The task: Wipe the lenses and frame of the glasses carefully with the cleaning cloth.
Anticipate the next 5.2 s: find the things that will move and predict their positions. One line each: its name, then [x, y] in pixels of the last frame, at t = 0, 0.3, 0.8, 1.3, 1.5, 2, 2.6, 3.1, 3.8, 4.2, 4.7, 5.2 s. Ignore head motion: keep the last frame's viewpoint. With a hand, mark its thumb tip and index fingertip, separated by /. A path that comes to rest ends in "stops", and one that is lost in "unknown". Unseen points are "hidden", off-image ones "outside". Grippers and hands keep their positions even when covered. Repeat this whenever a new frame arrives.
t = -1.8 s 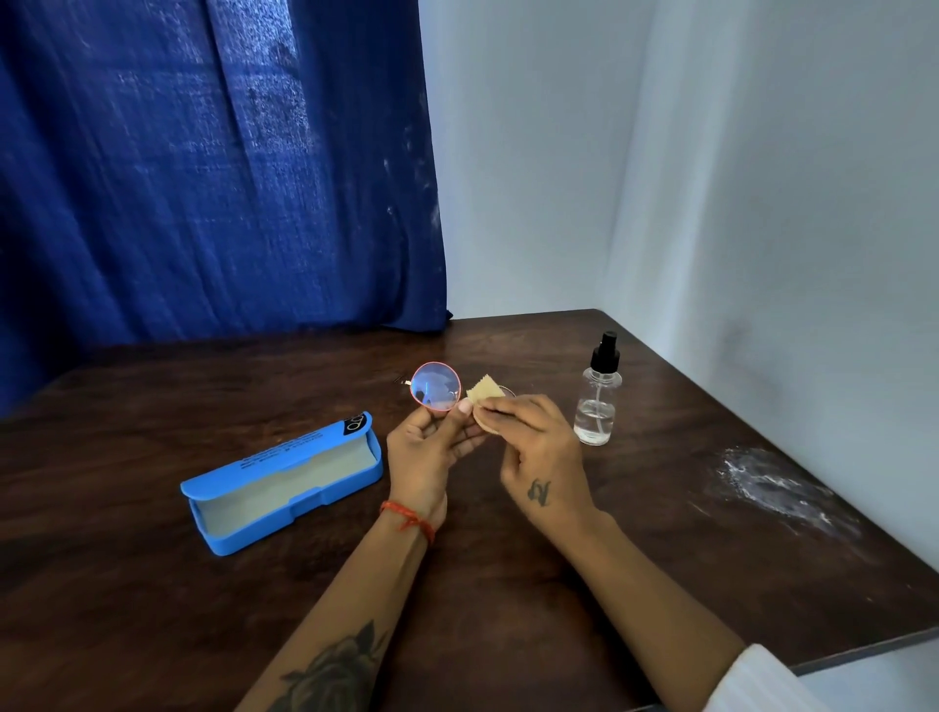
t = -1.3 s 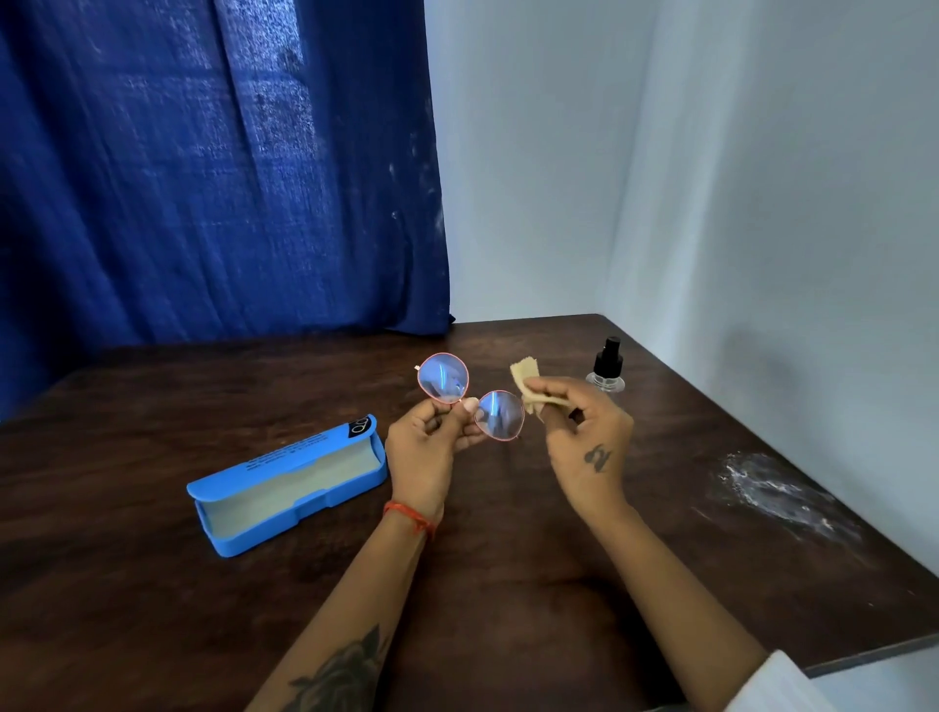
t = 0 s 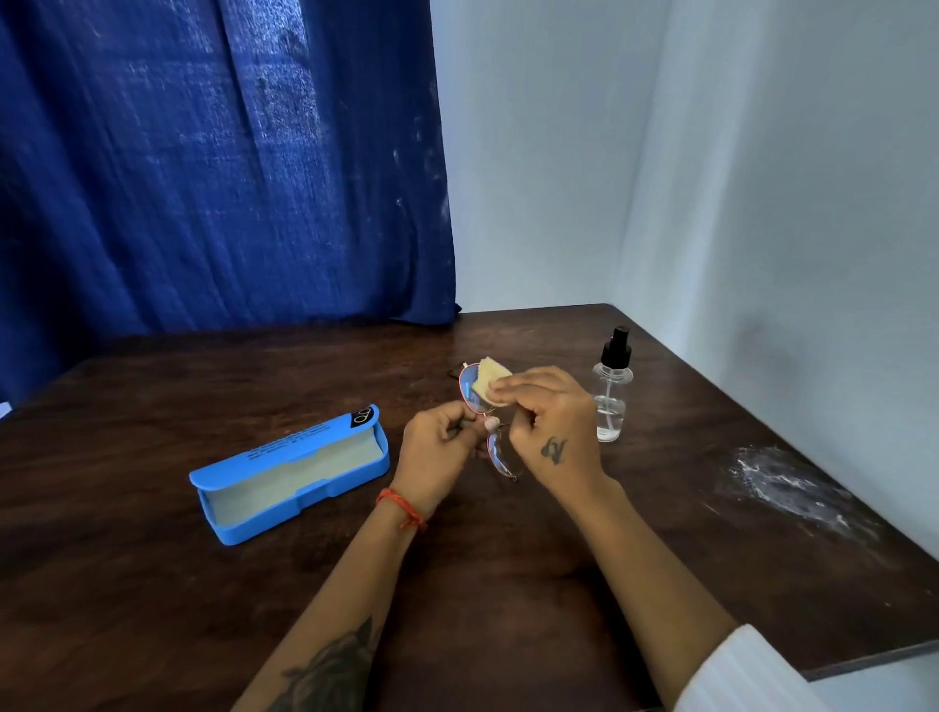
pink wire-frame glasses: [486, 417] [484, 421] [489, 421] [484, 417] [484, 417] [484, 416] [487, 422] [487, 423] [478, 406] [472, 393] [473, 385] [466, 384]
yellow cleaning cloth: [493, 382] [470, 371] [486, 363] [494, 380] [482, 364] [488, 385] [477, 396] [461, 361] [501, 389] [523, 408] [483, 436] [526, 447]
left hand: [495, 419]/[497, 425] [488, 423]/[498, 428] [495, 424]/[500, 426] [491, 417]/[497, 423] [495, 418]/[501, 421] [492, 416]/[495, 423] [487, 423]/[497, 410] [486, 421]/[496, 420] [475, 410]/[483, 406] [469, 401]/[471, 390] [474, 396]/[473, 384] [467, 390]/[470, 388]
right hand: [528, 408]/[492, 392] [503, 412]/[465, 379] [517, 402]/[485, 371] [532, 410]/[490, 388] [515, 402]/[482, 367] [530, 416]/[490, 392] [507, 415]/[475, 404] [490, 406]/[463, 372] [542, 402]/[505, 390] [522, 409]/[514, 397] [480, 462]/[465, 425] [532, 470]/[523, 437]

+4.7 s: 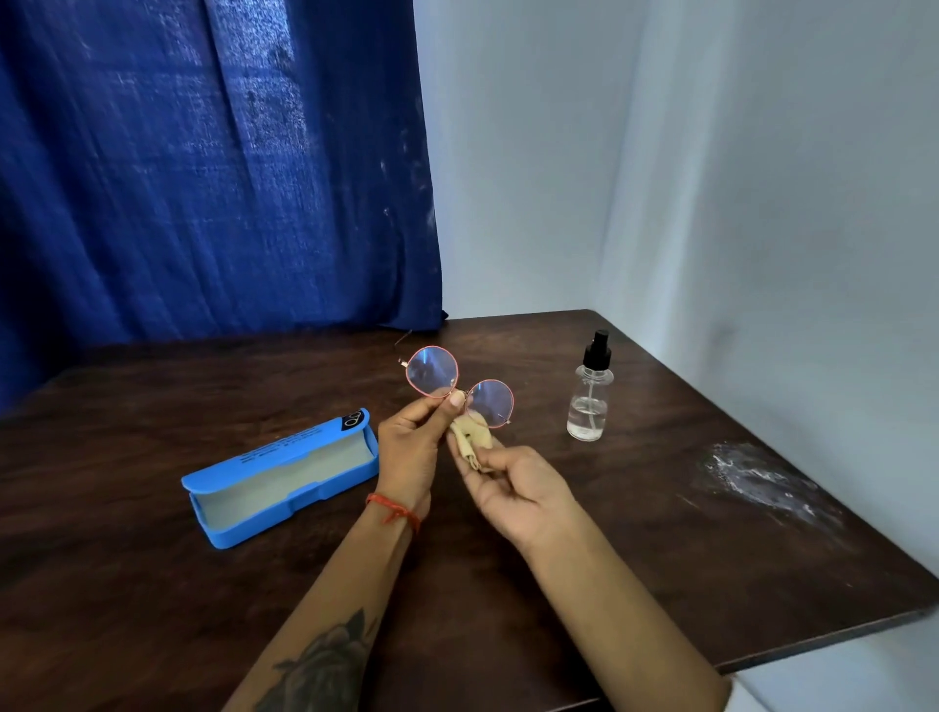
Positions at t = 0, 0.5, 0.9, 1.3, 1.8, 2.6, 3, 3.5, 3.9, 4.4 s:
pink wire-frame glasses: [461, 388] [454, 386] [459, 400] [458, 372] [466, 400] [452, 398] [461, 409] [463, 420] [463, 421] [443, 400]
yellow cleaning cloth: [471, 436] [512, 446] [426, 341] [435, 380] [489, 425] [546, 452] [601, 393] [482, 362] [536, 350] [561, 339]
left hand: [461, 398]/[461, 387] [455, 392]/[458, 390] [463, 409]/[477, 409] [448, 416]/[464, 407] [456, 406]/[477, 406] [440, 402]/[458, 400] [450, 411]/[465, 415] [457, 420]/[467, 427] [454, 421]/[469, 424] [434, 399]/[450, 398]
right hand: [468, 462]/[454, 426] [518, 469]/[510, 437] [468, 352]/[437, 336] [463, 417]/[427, 404] [521, 428]/[481, 410] [567, 452]/[541, 440] [623, 404]/[604, 380] [523, 371]/[483, 335] [563, 356]/[552, 336] [592, 353]/[578, 325]

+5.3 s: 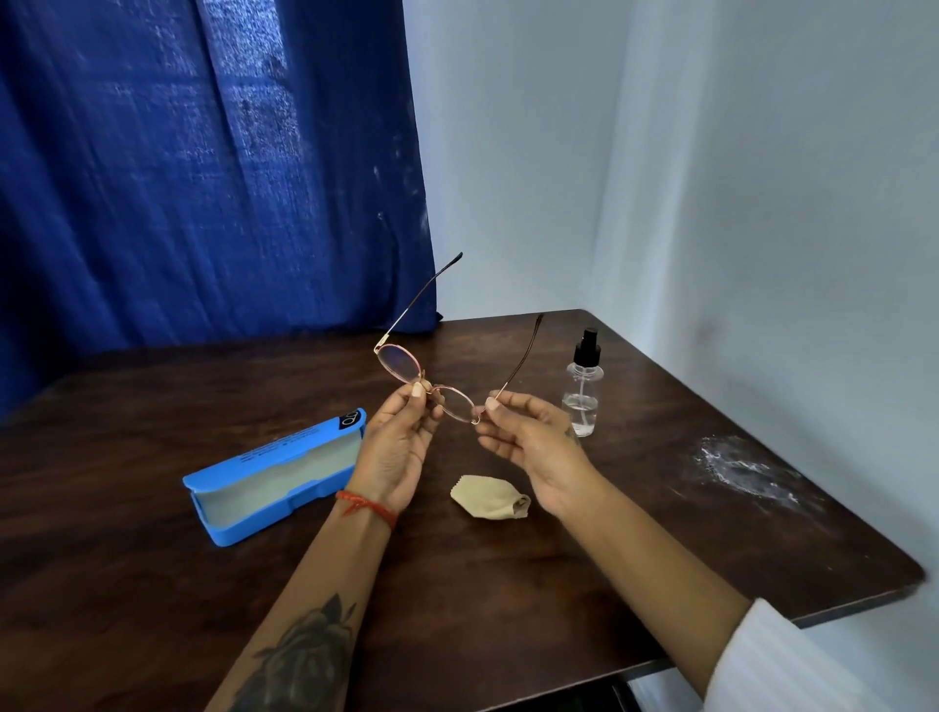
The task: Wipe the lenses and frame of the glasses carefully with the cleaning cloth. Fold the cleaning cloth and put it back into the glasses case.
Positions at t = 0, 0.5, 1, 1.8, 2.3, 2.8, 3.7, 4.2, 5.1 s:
pink wire-frame glasses: [431, 386] [458, 397] [483, 426] [479, 426] [478, 437] [484, 447] [475, 457] stops
yellow cleaning cloth: [489, 498] [489, 498] [489, 498] [489, 498] [489, 498] [489, 498] [484, 509] [462, 532] [450, 538]
left hand: [420, 386]/[434, 381] [387, 372]/[413, 369] [426, 393]/[440, 387] [438, 428]/[442, 424] [441, 462]/[455, 455] [451, 474]/[457, 465] [477, 489]/[473, 490] [443, 494]/[459, 489] [372, 546]/[389, 532]
right hand: [486, 406]/[486, 399] [514, 388]/[524, 366] [545, 418]/[517, 407] [522, 429]/[509, 408] [532, 460]/[521, 453] [542, 489]/[530, 480] [494, 514]/[495, 503] [485, 493]/[469, 489] [520, 491]/[510, 494]

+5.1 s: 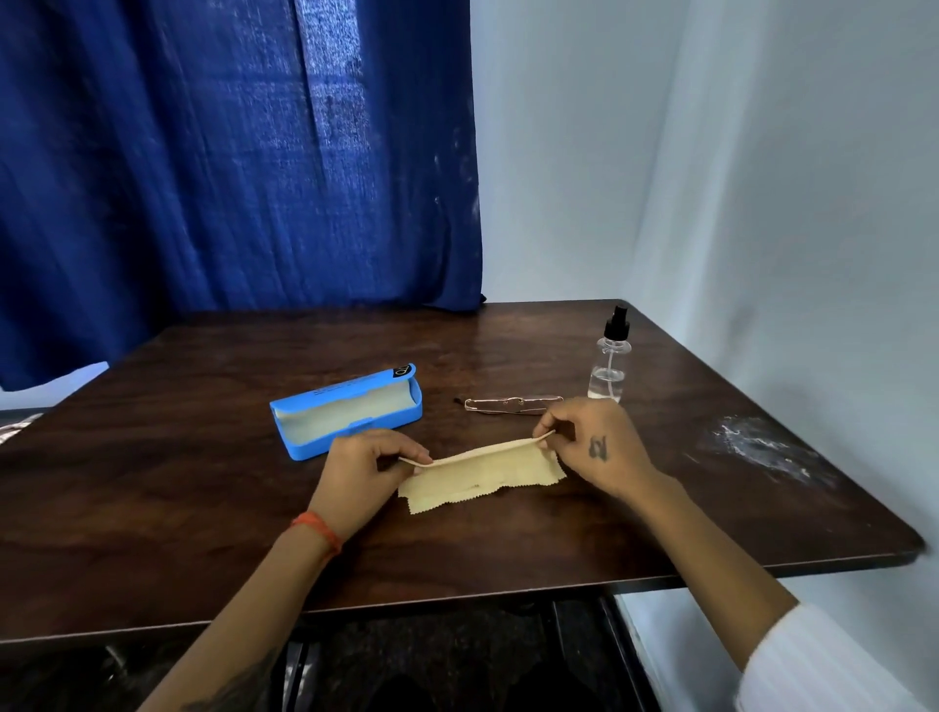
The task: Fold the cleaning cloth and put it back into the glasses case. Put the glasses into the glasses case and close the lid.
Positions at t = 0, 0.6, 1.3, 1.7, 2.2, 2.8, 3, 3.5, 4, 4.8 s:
yellow cleaning cloth: [481, 473] [481, 490] [362, 419] [336, 412] [335, 410] [341, 398] [337, 404] [323, 409] stops
left hand: [417, 468]/[432, 457] [437, 491]/[437, 436] [309, 428]/[302, 397] [297, 421]/[269, 381] [298, 417]/[282, 387] [303, 407]/[299, 387] [294, 389]/[297, 388] [293, 391]/[298, 387] [317, 399]/[313, 364] [316, 399]/[321, 382]
right hand: [545, 441]/[536, 441] [533, 469]/[531, 437] [438, 402]/[440, 394] [403, 389]/[410, 389] [412, 393]/[419, 391] [293, 468]/[295, 423] [281, 471]/[300, 436] [340, 445]/[354, 405] [361, 449]/[361, 396] [514, 412]/[518, 405]

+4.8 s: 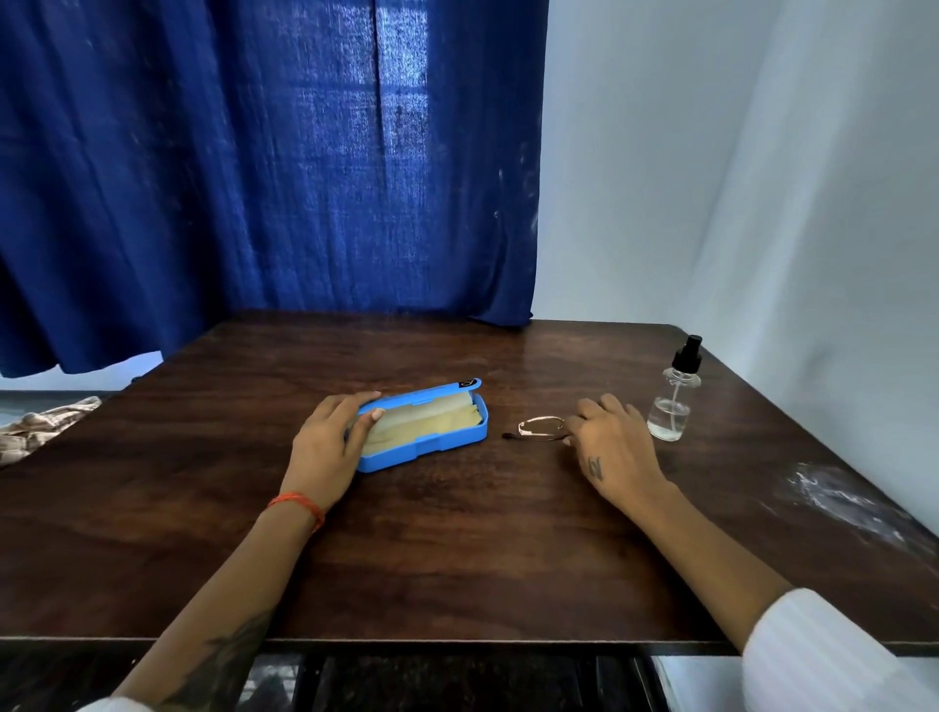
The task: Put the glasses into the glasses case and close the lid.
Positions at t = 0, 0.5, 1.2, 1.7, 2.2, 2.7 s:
pink wire-frame glasses: [560, 429] [414, 418] [421, 428] hidden hidden hidden
blue glasses case: [420, 424] [415, 424] [419, 427] [412, 433] [413, 436] [458, 432]
left hand: [373, 410]/[378, 393] [363, 406]/[378, 395] [375, 414]/[383, 397] [386, 448]/[391, 397] [385, 453]/[390, 399] [440, 453]/[439, 401]
right hand: [571, 439]/[576, 432] [450, 439]/[442, 436] [453, 401]/[445, 387] [446, 422]/[431, 389] [443, 444]/[433, 396] [490, 435]/[477, 389]

